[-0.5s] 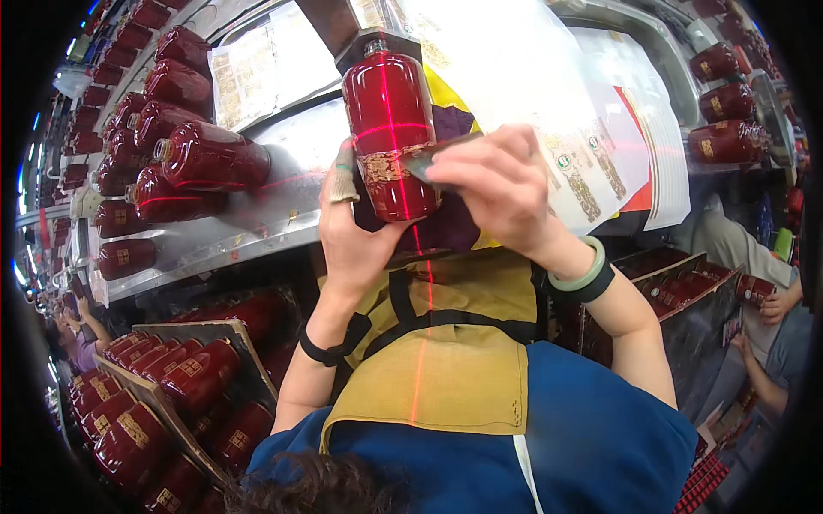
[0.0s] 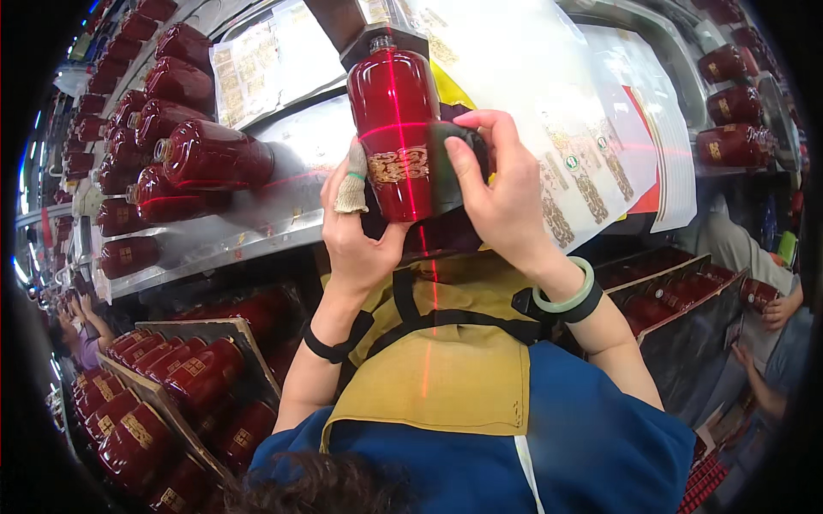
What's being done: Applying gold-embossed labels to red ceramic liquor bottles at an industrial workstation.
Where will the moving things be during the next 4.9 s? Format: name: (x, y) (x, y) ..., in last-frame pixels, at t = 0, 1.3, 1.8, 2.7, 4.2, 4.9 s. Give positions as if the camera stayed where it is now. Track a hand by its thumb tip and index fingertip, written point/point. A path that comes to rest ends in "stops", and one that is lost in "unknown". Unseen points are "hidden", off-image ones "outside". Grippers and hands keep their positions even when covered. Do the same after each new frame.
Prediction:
dark green scraper card: (450, 161) (395, 202) (416, 160) (412, 207) (509, 120) (520, 149)
left hand: (403, 208)/(362, 150) (405, 201)/(358, 139) (408, 200)/(353, 144) (407, 206)/(356, 149) (329, 64)/(288, 81) (291, 106)/(294, 101)
right hand: (452, 146)/(464, 126) (441, 216)/(416, 213) (455, 181)/(431, 178) (432, 236)/(404, 236) (526, 108)/(508, 94) (451, 174)/(481, 120)

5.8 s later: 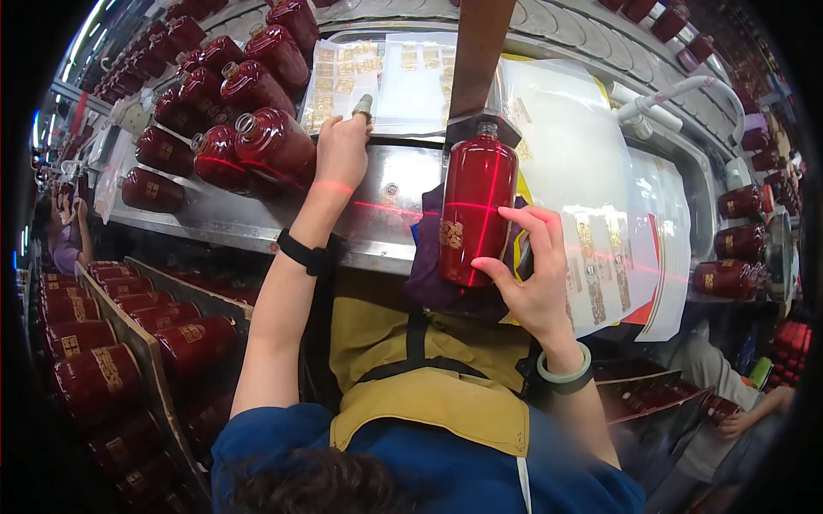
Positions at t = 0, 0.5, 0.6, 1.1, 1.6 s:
dark green scraper card: (522, 252) (529, 259) (530, 261) (499, 296) (527, 209)
small gold label decal: hidden hidden hidden (443, 145) (478, 211)
left hand: (361, 136)/(366, 116) (348, 126)/(365, 100) (345, 125)/(363, 99) (409, 143)/(414, 123) (451, 185)/(445, 140)
right hand: (476, 261)/(507, 210) (483, 262)/(511, 217) (484, 263)/(511, 217) (458, 297)/(478, 252) (490, 201)/(513, 163)

